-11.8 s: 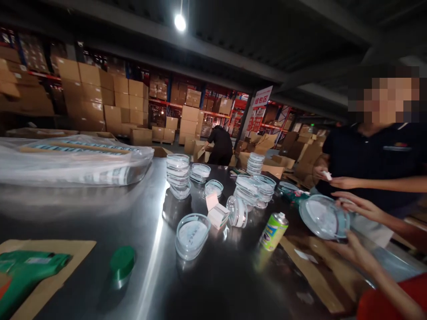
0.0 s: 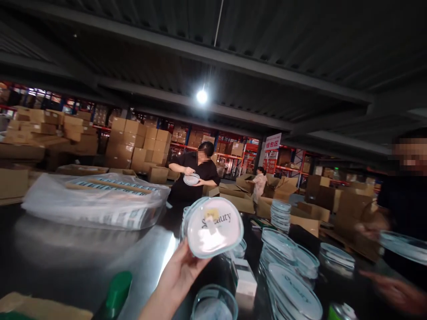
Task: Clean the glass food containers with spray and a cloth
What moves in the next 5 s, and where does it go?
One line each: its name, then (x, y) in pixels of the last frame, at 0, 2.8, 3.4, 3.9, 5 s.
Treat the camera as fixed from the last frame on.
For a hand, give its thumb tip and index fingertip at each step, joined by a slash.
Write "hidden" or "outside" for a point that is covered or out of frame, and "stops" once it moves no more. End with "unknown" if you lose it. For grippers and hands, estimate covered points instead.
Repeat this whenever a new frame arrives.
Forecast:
glass container with white 'beauty' lid: (213, 228) outside outside outside outside
small yellow sticker: (212, 215) outside stops
left hand: (193, 241)/(198, 232) outside outside outside outside

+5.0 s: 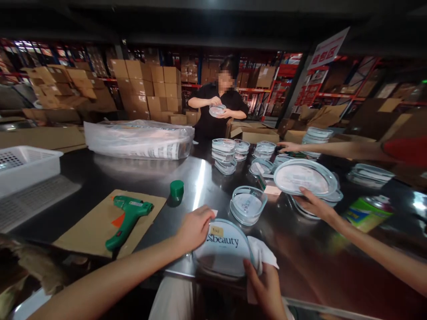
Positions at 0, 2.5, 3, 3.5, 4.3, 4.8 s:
white cloth: (263, 256) hidden hidden (261, 252) (269, 267) (299, 278)
small yellow sticker: (217, 231) (218, 233) (216, 235) (213, 231) (230, 247) (232, 255)
left hand: (207, 219)/(214, 222) (222, 222)/(223, 229) (222, 233)/(224, 236) (213, 226)/(219, 228) (227, 239)/(226, 245) (229, 252)/(233, 232)

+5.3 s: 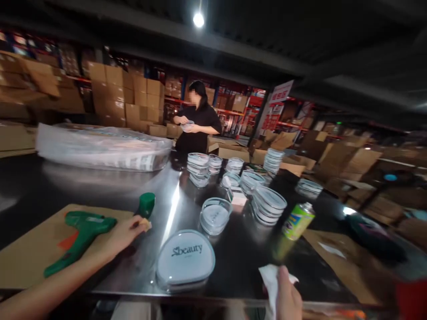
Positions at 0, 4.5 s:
green spray can: (298, 221) (249, 303)
white cloth: (272, 283) (269, 263)
left hand: (150, 224)/(142, 231) (176, 278)/(170, 228)
right hand: (279, 266)/(270, 281) (242, 284)/(251, 252)

